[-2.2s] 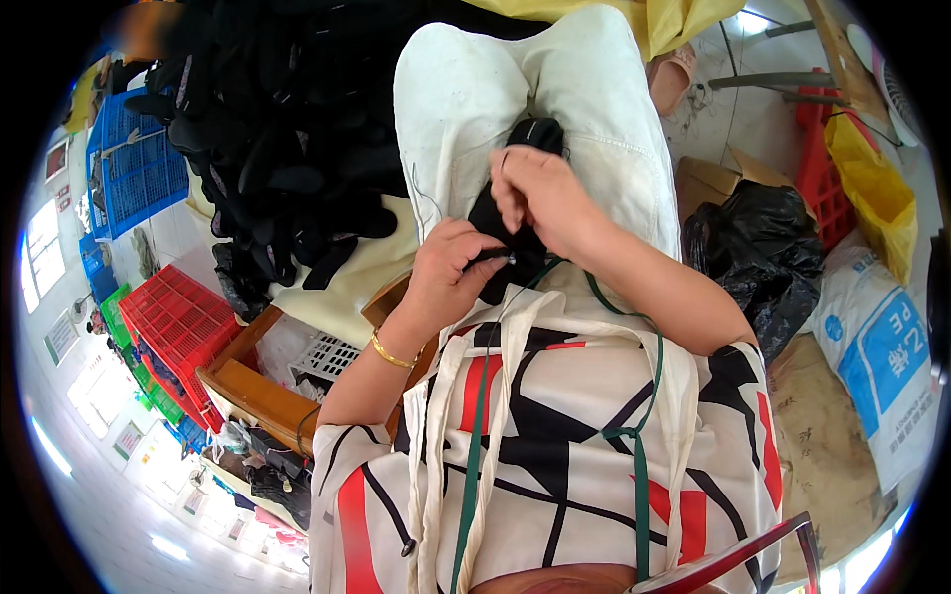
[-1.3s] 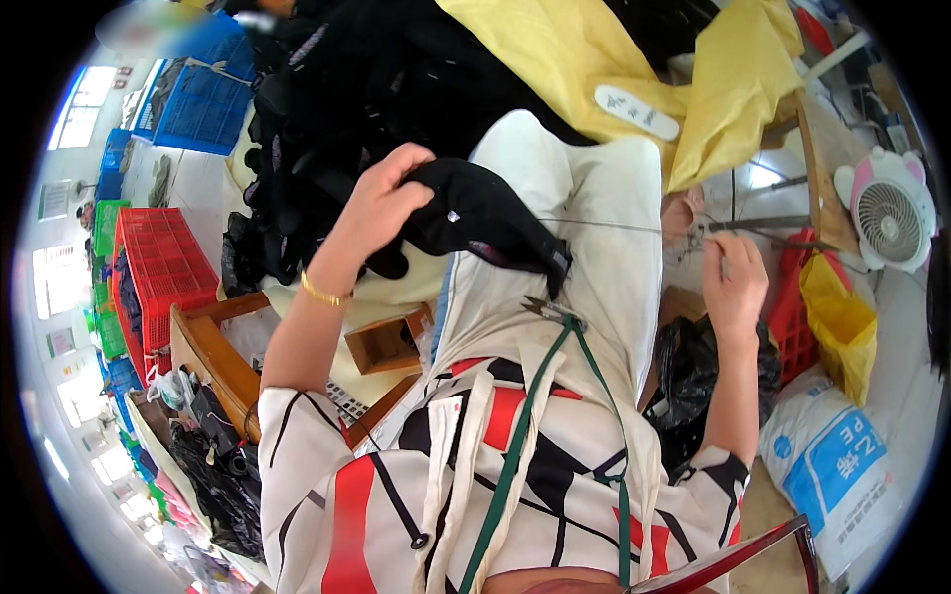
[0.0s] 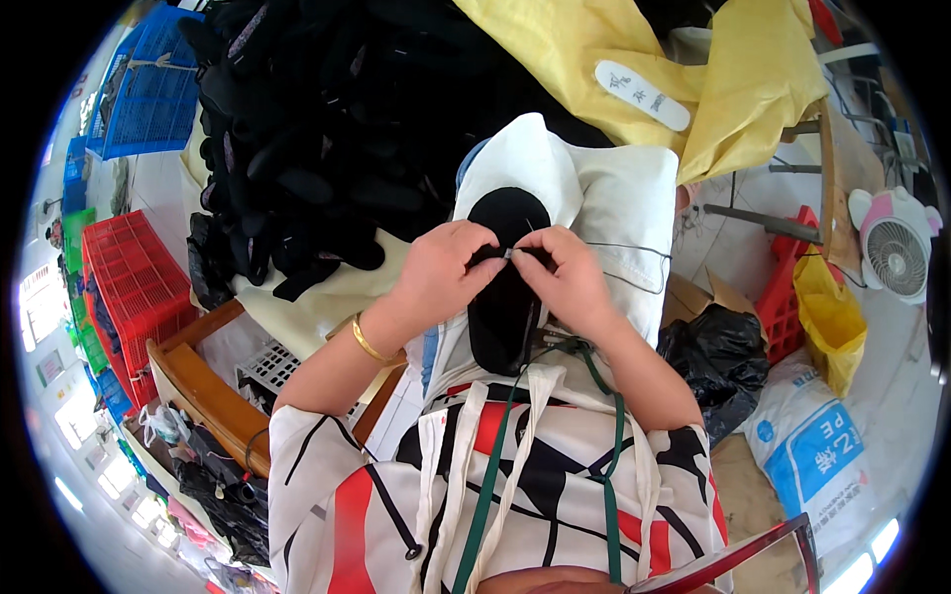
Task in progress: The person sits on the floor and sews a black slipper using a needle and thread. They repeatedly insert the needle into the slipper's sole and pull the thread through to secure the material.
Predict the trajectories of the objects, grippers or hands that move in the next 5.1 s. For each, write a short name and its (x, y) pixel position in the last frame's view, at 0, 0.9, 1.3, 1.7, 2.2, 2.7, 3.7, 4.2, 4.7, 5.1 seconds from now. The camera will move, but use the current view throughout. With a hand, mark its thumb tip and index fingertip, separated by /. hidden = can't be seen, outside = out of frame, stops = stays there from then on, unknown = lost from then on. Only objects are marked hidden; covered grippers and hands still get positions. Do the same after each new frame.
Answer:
needle with black thread: (526, 238) (564, 229) (579, 264) (668, 332) (528, 266) (504, 255) (501, 246) (503, 245) (510, 235) (531, 174)
left hand: (497, 265)/(490, 246) (496, 221)/(487, 227) (478, 222)/(474, 219) (509, 260)/(495, 244) (492, 238)/(482, 229) (491, 234)/(487, 235) (499, 231)/(490, 240) stops
right hand: (515, 266)/(524, 248) (626, 205)/(619, 243) (621, 264)/(605, 281) (682, 339)/(680, 333) (536, 276)/(528, 277) (517, 281)/(513, 274) (513, 271)/(517, 264) (510, 261)/(519, 251) (523, 245)/(527, 237) (544, 159)/(533, 175)

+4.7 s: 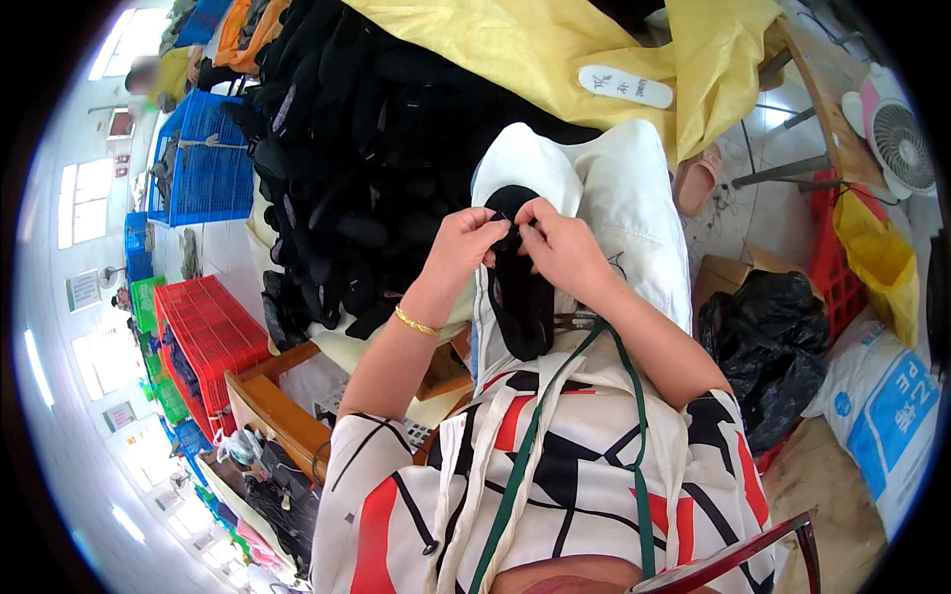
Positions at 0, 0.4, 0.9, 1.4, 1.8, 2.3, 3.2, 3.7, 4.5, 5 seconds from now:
black slipper: (519, 275) (523, 277) (527, 272) (526, 271) (520, 269) (530, 275) (511, 284) (551, 322) (559, 315) (549, 315)
needle with black thread: (513, 223) (514, 167) (858, 261) (623, 206) (560, 236) (551, 263) (539, 252) (638, 259) (694, 307) (578, 270)
left hand: (505, 225)/(508, 230) (507, 225)/(506, 233) (516, 222)/(501, 237) (525, 256)/(503, 223) (495, 225)/(479, 236) (513, 255)/(533, 229) (521, 239)/(529, 219) (566, 274)/(569, 260) (565, 274)/(563, 280) (569, 280)/(564, 286)
right hand: (526, 229)/(529, 223) (519, 152)/(518, 168) (879, 272)/(879, 271) (628, 224)/(625, 205) (565, 253)/(574, 252) (556, 277)/(571, 280) (541, 258)/(535, 291) (622, 279)/(630, 271) (703, 314)/(708, 298) (594, 283)/(592, 276)

